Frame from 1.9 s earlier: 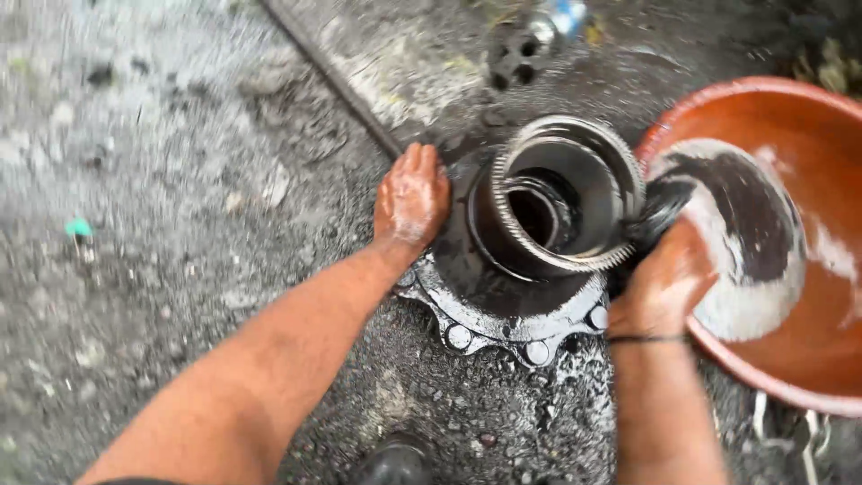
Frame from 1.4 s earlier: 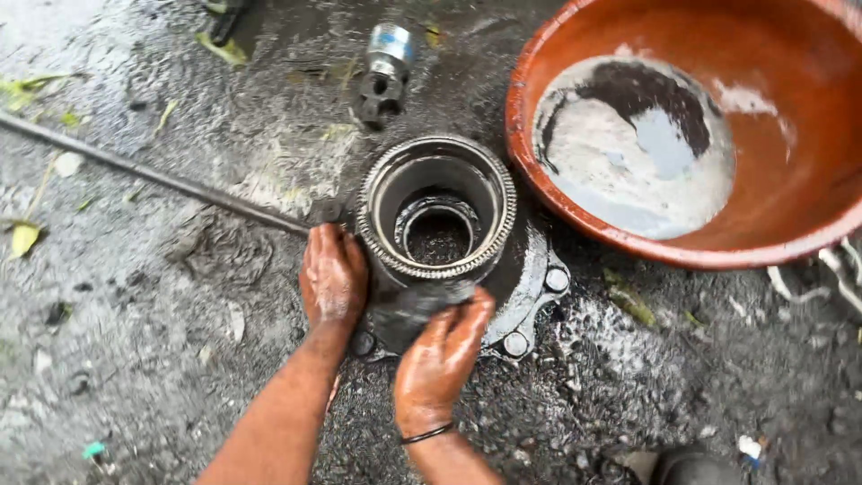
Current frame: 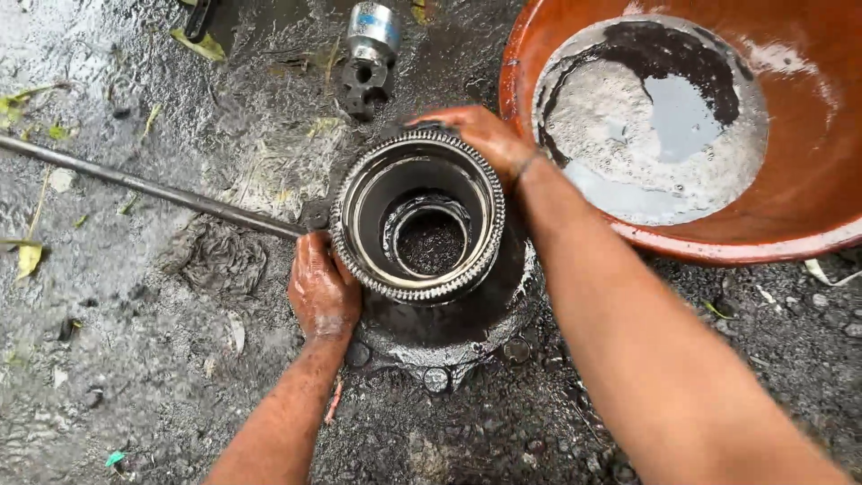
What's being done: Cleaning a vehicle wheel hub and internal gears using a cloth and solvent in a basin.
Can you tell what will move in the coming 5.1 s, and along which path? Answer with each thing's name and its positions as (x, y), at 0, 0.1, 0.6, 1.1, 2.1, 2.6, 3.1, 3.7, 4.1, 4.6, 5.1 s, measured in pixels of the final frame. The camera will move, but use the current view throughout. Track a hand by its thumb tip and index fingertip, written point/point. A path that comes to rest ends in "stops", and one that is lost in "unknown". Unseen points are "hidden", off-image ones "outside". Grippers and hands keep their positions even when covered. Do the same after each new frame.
black wet cleaning cloth: (431, 128) (448, 133) (437, 320) (271, 310) (371, 344) (305, 258) (308, 243) (311, 221) (467, 221) (627, 99) (637, 134)
left hand: (334, 245)/(330, 244) (332, 249)/(327, 245) (314, 268)/(297, 255) (322, 293)/(269, 269) (299, 287)/(283, 279) (302, 292)/(282, 278) (307, 283)/(290, 270) (309, 282)/(290, 268) (313, 269)/(305, 264) (310, 273)/(292, 260) (315, 263)/(307, 241)
right hand: (427, 134)/(411, 129) (447, 150)/(430, 151) (416, 336)/(456, 315) (276, 306)/(273, 295) (424, 380)/(374, 367) (305, 238)/(317, 214) unknown

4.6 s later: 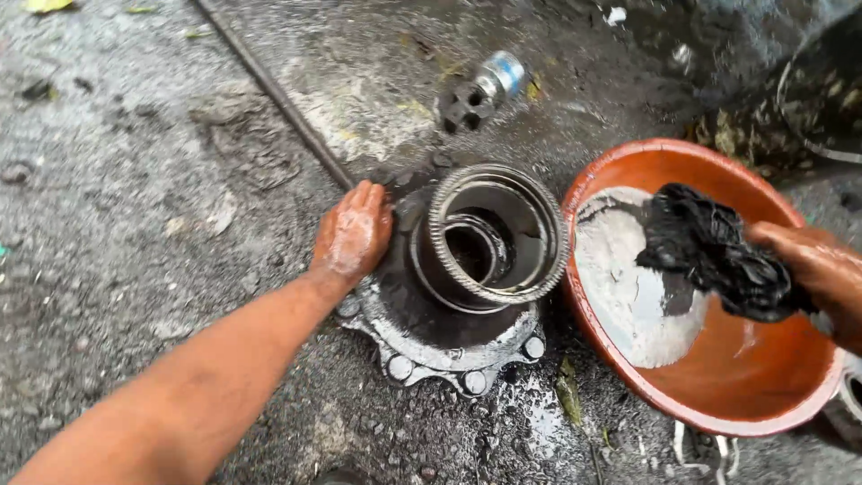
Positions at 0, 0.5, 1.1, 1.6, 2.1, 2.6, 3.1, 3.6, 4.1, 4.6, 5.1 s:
black wet cleaning cloth: (714, 252) (652, 275) (669, 235) (695, 262) (822, 257) (757, 249) (815, 253) (803, 272) (793, 289) (797, 250) (656, 257)
left hand: (388, 212)/(378, 190) (393, 206)/(396, 184) (393, 218)/(383, 170) (423, 107)/(408, 123) (842, 208)/(743, 212) (801, 222)/(778, 240) (800, 264)/(797, 246) (800, 278)/(817, 256) (825, 235)/(791, 204) (623, 148)/(544, 136) (579, 143)/(511, 149)
right hand: (755, 291)/(726, 266) (654, 265)/(659, 256) (651, 263)/(660, 226) (736, 234)/(713, 233) outside (809, 245)/(786, 231) (853, 231)/(823, 217) (844, 252)/(807, 235) (799, 270)/(802, 254) (777, 268)/(787, 265) (679, 249)/(684, 240)

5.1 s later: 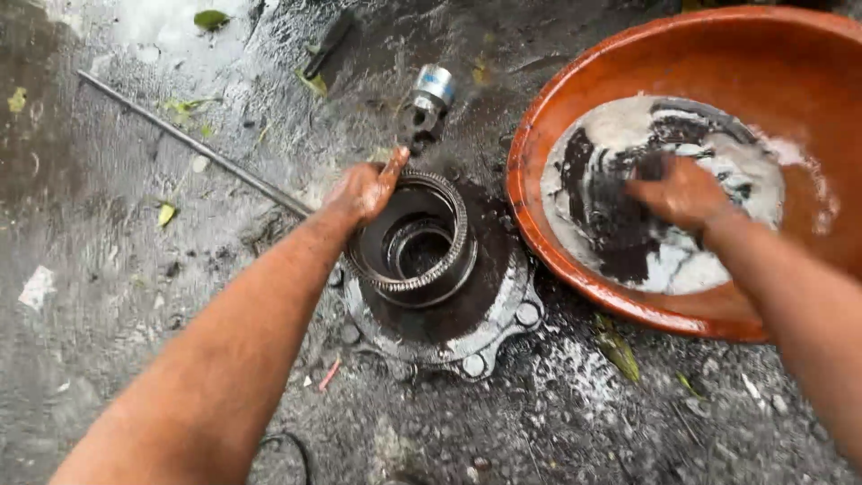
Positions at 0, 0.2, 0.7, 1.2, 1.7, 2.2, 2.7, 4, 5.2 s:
black wet cleaning cloth: (649, 170) (613, 129) (564, 182) (522, 227) (454, 329) (486, 307) (519, 284) (443, 346) (491, 336)
left hand: (406, 145)/(391, 171) (407, 147)/(394, 169) (406, 135)/(386, 165) (418, 128)/(405, 172) (432, 141)/(414, 162) (412, 131)/(395, 150) (430, 122)/(408, 144) (435, 132)/(416, 157) (440, 129)/(420, 150)
right hand: (666, 149)/(675, 135) (595, 151)/(586, 119) (447, 184)/(432, 168) (514, 236)/(511, 211) (443, 345)/(458, 312) (364, 262)/(380, 250) (535, 284)/(514, 265) (470, 358)/(447, 356) (508, 353)/(499, 326)

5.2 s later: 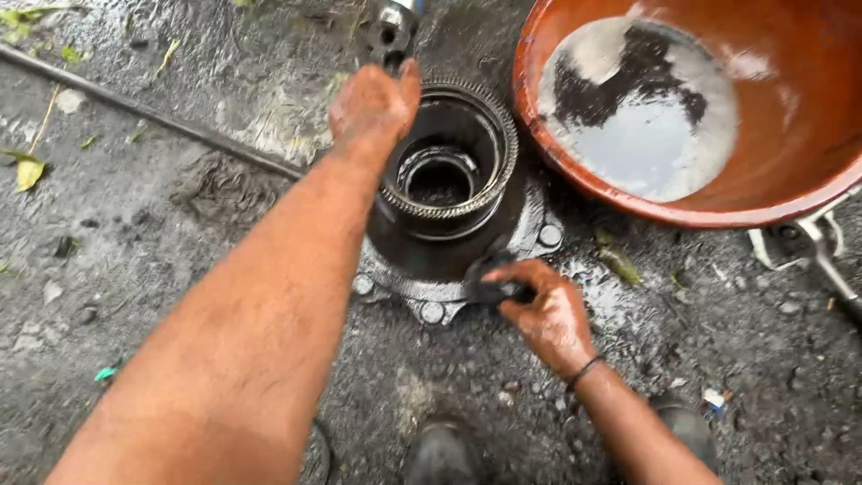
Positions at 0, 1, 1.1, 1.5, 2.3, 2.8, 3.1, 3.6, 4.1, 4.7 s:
black wet cleaning cloth: (496, 283) (499, 214) (515, 174) (422, 95) (411, 167) (385, 178) (434, 190) (412, 187) (399, 166) (397, 166)
left hand: (415, 62)/(385, 91) (396, 53)/(372, 86) (391, 58)/(372, 89) (351, 33)/(389, 81) (338, 54)/(340, 82) (345, 81)/(332, 92) (345, 77)/(338, 96) (349, 77)/(340, 97) (354, 77)/(348, 93) (353, 74)/(352, 97)
right hand: (515, 297)/(504, 271) (525, 169)/(521, 150) (509, 148)/(511, 119) (403, 120)/(398, 93) (418, 149)/(424, 146) (404, 172)/(393, 169) (418, 181)/(441, 176) (440, 198)/(427, 192) (393, 157)/(389, 163) (379, 151)/(399, 146)

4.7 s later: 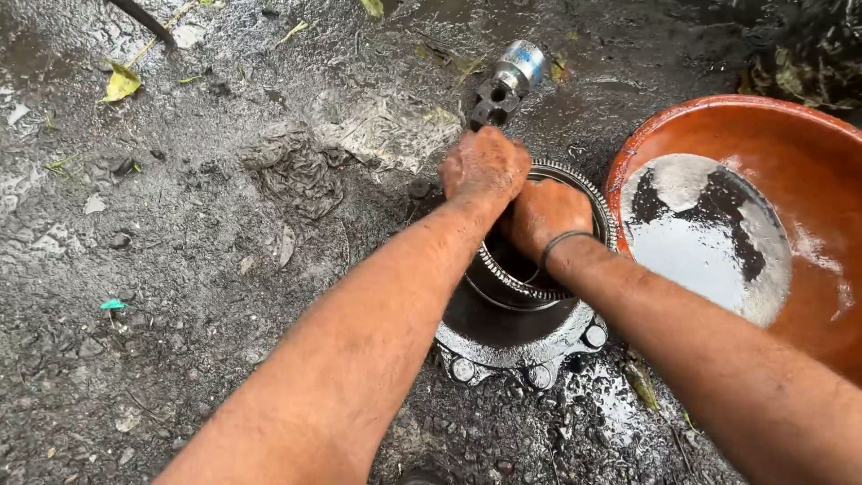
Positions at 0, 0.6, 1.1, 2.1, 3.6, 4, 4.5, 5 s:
black wet cleaning cloth: (509, 232) (504, 237) (506, 251) (505, 244) (510, 221) (500, 237) (505, 227) (514, 253)
left hand: (515, 142)/(495, 156) (514, 147)/(502, 160) (500, 160)/(486, 160) (495, 175)/(498, 165) (516, 146)/(497, 161) (514, 145)/(495, 165) (513, 150)/(498, 168) (495, 179)/(497, 165)
right hand: (501, 213)/(517, 215) (526, 242)/(507, 235) (505, 261)/(537, 255) (500, 245)/(486, 238) (507, 227)/(508, 224) (503, 247)/(494, 243) (545, 251)/(539, 247) (500, 241)/(500, 247)

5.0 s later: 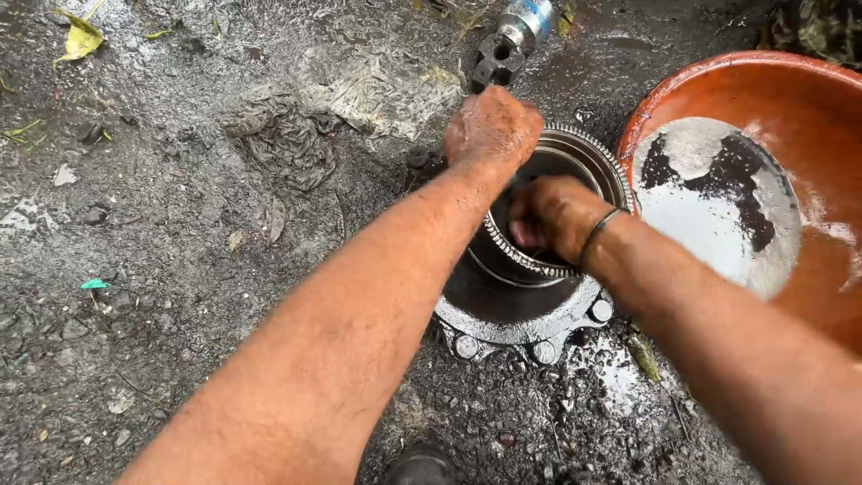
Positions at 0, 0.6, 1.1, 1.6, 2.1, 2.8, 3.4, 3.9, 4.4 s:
black wet cleaning cloth: (528, 222) (512, 214) (526, 211) (587, 180) outside (671, 200) (691, 209) (708, 217) (684, 218)
left hand: (510, 141)/(513, 126) (515, 141)/(516, 127) (514, 140)/(518, 126) (545, 100)/(522, 119) (560, 78)/(509, 104) (530, 80)/(488, 101) (533, 91)/(487, 106) (516, 79)/(473, 90) (516, 74)/(472, 77)
right hand: (512, 209)/(513, 215) (562, 218)/(549, 214) (555, 234)/(559, 230) (644, 187)/(643, 182) outside (649, 216)/(676, 187) unknown

